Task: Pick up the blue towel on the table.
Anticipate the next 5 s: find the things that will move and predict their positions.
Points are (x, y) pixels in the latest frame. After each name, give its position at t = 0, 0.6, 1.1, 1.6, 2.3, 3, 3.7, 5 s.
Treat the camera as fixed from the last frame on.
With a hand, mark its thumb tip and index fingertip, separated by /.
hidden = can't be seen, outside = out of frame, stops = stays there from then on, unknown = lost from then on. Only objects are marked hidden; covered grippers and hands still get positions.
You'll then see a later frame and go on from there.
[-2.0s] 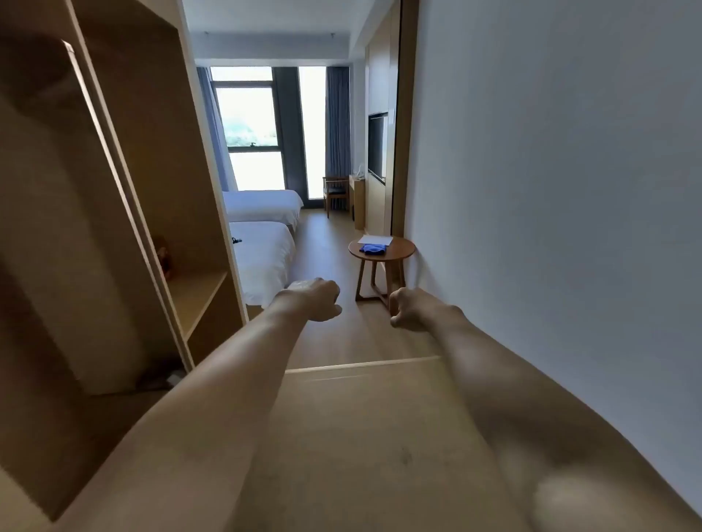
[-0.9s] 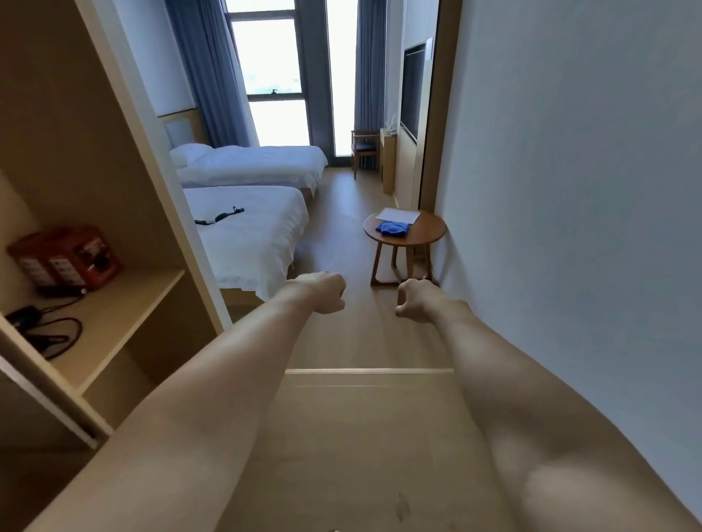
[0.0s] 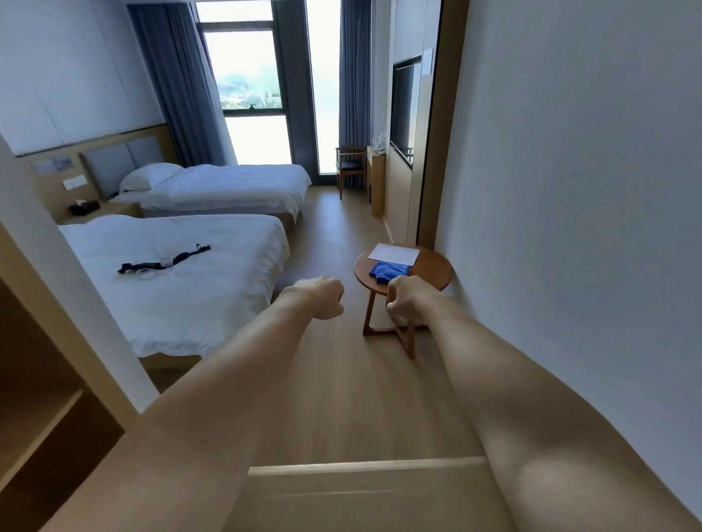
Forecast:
blue towel: (388, 271) (388, 271) (388, 271) (388, 271) (388, 271) (390, 271) (391, 268) (395, 293)
left hand: (337, 305)/(334, 307) (357, 208)/(355, 209) (352, 186)/(349, 187) (356, 194)/(354, 195) (381, 235)/(379, 238) (391, 253)/(390, 255) (396, 251)/(394, 253) (411, 272)/(413, 279)
right hand: (393, 305)/(392, 305) (388, 207)/(387, 206) (376, 189)/(376, 188) (380, 201)/(379, 201) (399, 244)/(397, 244) (398, 267)/(406, 267) (398, 264)/(400, 262) (395, 284)/(398, 295)

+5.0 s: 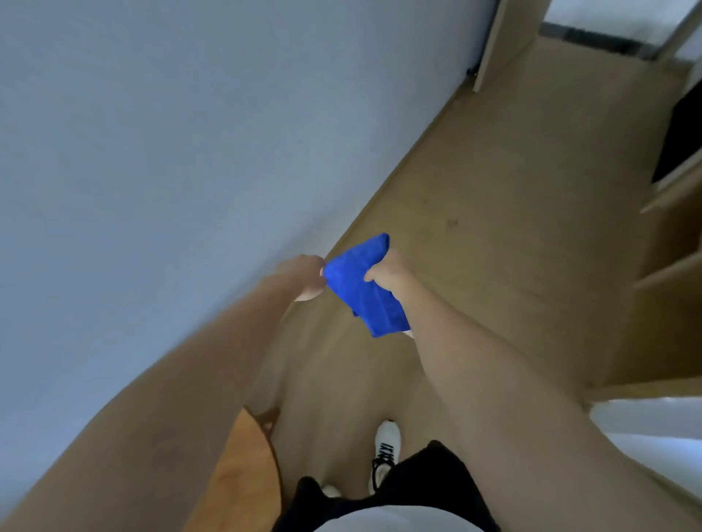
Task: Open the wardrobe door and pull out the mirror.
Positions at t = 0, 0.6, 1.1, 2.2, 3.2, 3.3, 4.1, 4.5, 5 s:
blue towel: (366, 285) (507, 224) (536, 136) (606, 28) outside outside outside outside outside
left hand: (321, 275)/(323, 274) (472, 190)/(469, 195) (506, 104)/(502, 109) outside outside outside outside outside outside
right hand: (367, 277)/(375, 266) (516, 210)/(525, 207) (552, 112)/(557, 116) (623, 8)/(632, 7) outside outside outside outside outside

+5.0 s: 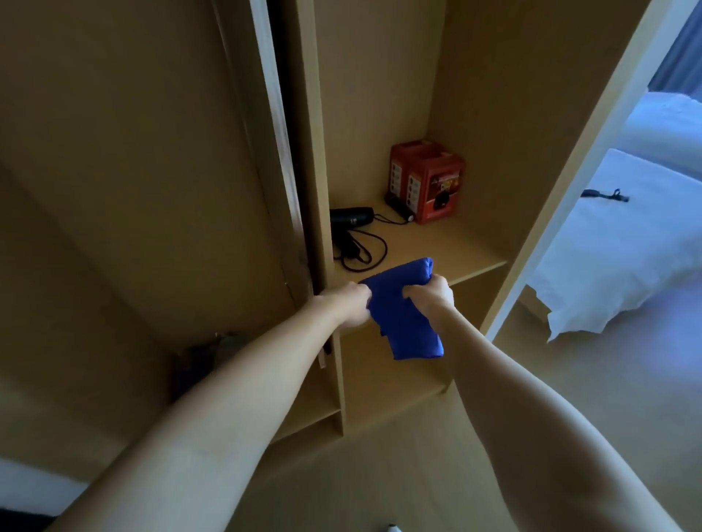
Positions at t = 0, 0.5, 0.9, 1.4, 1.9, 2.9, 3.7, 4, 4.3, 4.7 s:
blue towel: (403, 309) (399, 278) (398, 287) (402, 284) (415, 283) stops
full-length framed mirror: (274, 165) (274, 165) (274, 165) (274, 165) (274, 165) (252, 111) (263, 157) (291, 169) (321, 193) (339, 190)
left hand: (366, 308)/(366, 306) (375, 271)/(373, 274) (378, 273)/(378, 274) (384, 270)/(380, 276) (332, 284)/(332, 285) (233, 243)/(234, 246) (252, 300)/(250, 292) (283, 328)/(277, 314) (306, 355)/(295, 331) (321, 364)/(306, 335)
right hand: (407, 292)/(413, 283) (413, 267)/(417, 266) (417, 276)/(427, 270) (426, 267)/(423, 263) (376, 264)/(373, 266) (297, 206)/(299, 213) (325, 282)/(329, 277) (350, 313)/(353, 313) (369, 351)/(370, 328) (394, 377)/(387, 322)

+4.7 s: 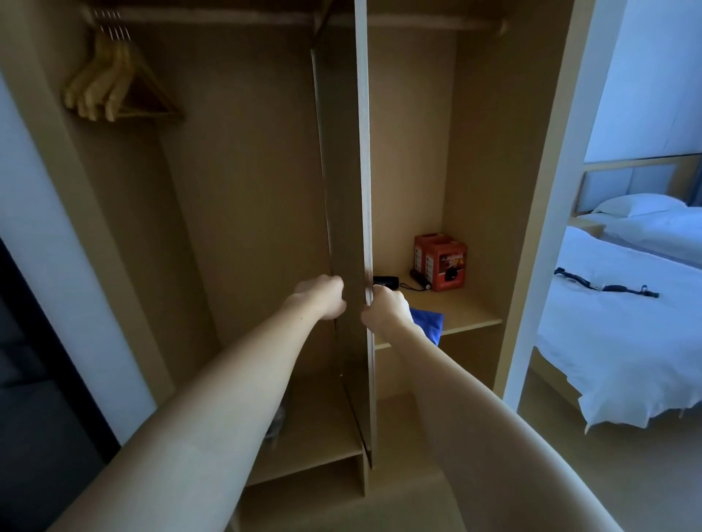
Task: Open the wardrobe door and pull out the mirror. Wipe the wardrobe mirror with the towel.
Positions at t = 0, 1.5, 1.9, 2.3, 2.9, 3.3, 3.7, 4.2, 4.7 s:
full-length framed mirror: (349, 225) (352, 222) (344, 219) (342, 225) (351, 242) stops
left hand: (339, 299)/(335, 292) (357, 268)/(350, 275) (365, 269)/(363, 272) (375, 279)/(374, 282) (410, 327)/(411, 327) (414, 350)/(413, 354) (411, 358)/(412, 361) (412, 354)/(412, 356) (415, 353)/(416, 356)
right hand: (371, 311)/(372, 292) (426, 270)/(423, 270) (420, 264)/(417, 263) (420, 263)/(415, 260) (437, 327)/(433, 324) (428, 343)/(423, 328) (429, 347)/(422, 328) (419, 338)/(424, 336) (424, 348)/(417, 325)

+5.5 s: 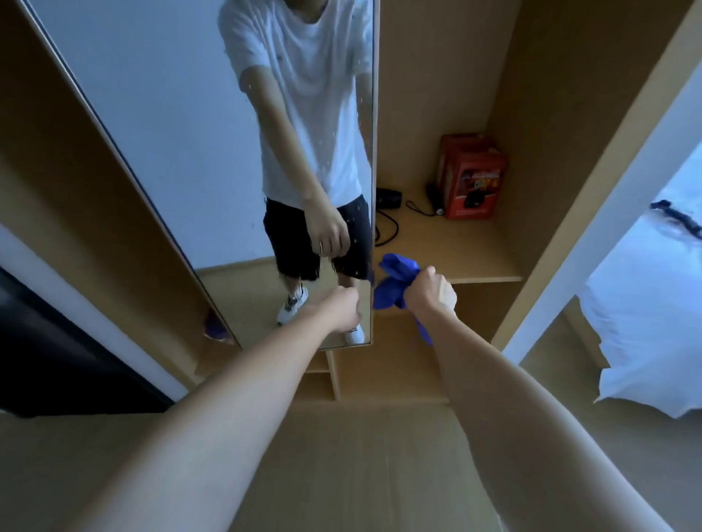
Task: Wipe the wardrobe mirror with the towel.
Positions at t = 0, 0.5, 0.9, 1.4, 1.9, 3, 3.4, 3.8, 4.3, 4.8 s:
blue towel: (401, 287) (356, 371) (258, 435) (257, 405) (252, 377) (213, 379) (211, 346) (215, 360) (231, 337) (161, 158)
left hand: (355, 311)/(351, 311) (295, 355)/(285, 362) (217, 396)/(222, 394) (198, 385)/(201, 393) (198, 351)/(195, 357) (159, 341)/(163, 347) (159, 325)/(154, 335) (141, 308)/(133, 319) (142, 300)/(133, 310) (110, 254)/(102, 267)
right hand: (420, 290)/(426, 280) (367, 344)/(372, 347) (259, 373)/(290, 382) (287, 366)/(294, 373) (286, 347)/(288, 351) (251, 333)/(246, 353) (252, 321)/(238, 327) (265, 333)/(258, 340) (240, 306)/(263, 308) (195, 177)/(193, 180)

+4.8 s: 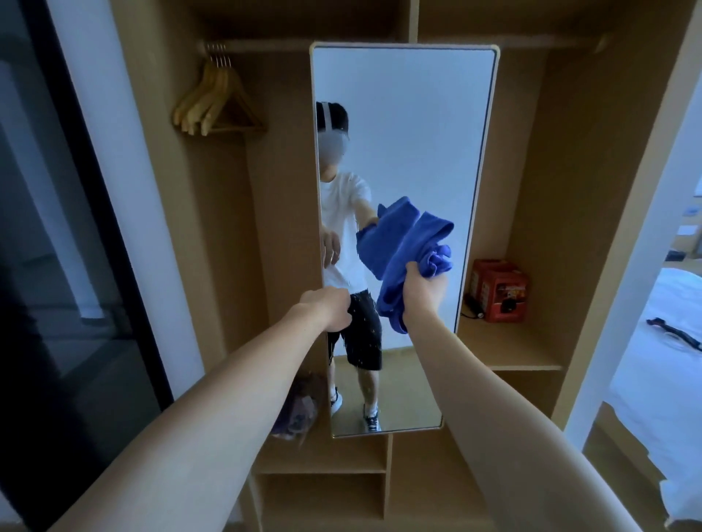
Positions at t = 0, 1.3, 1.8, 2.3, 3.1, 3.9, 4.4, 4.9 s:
blue towel: (412, 261) (391, 214) (391, 214) (388, 201) (387, 222) (386, 222) (379, 200) (378, 201)
left hand: (342, 312)/(338, 319) (326, 208)/(322, 208) (320, 198)/(319, 196) (319, 194)/(322, 198) (319, 200)/(320, 201) stops
right hand: (412, 271)/(416, 272) (378, 230)/(375, 216) (375, 229)/(372, 215) (380, 211)/(372, 202) (374, 246)/(371, 225) (390, 214)/(386, 198) (399, 176)/(398, 169) (353, 234)/(380, 186)

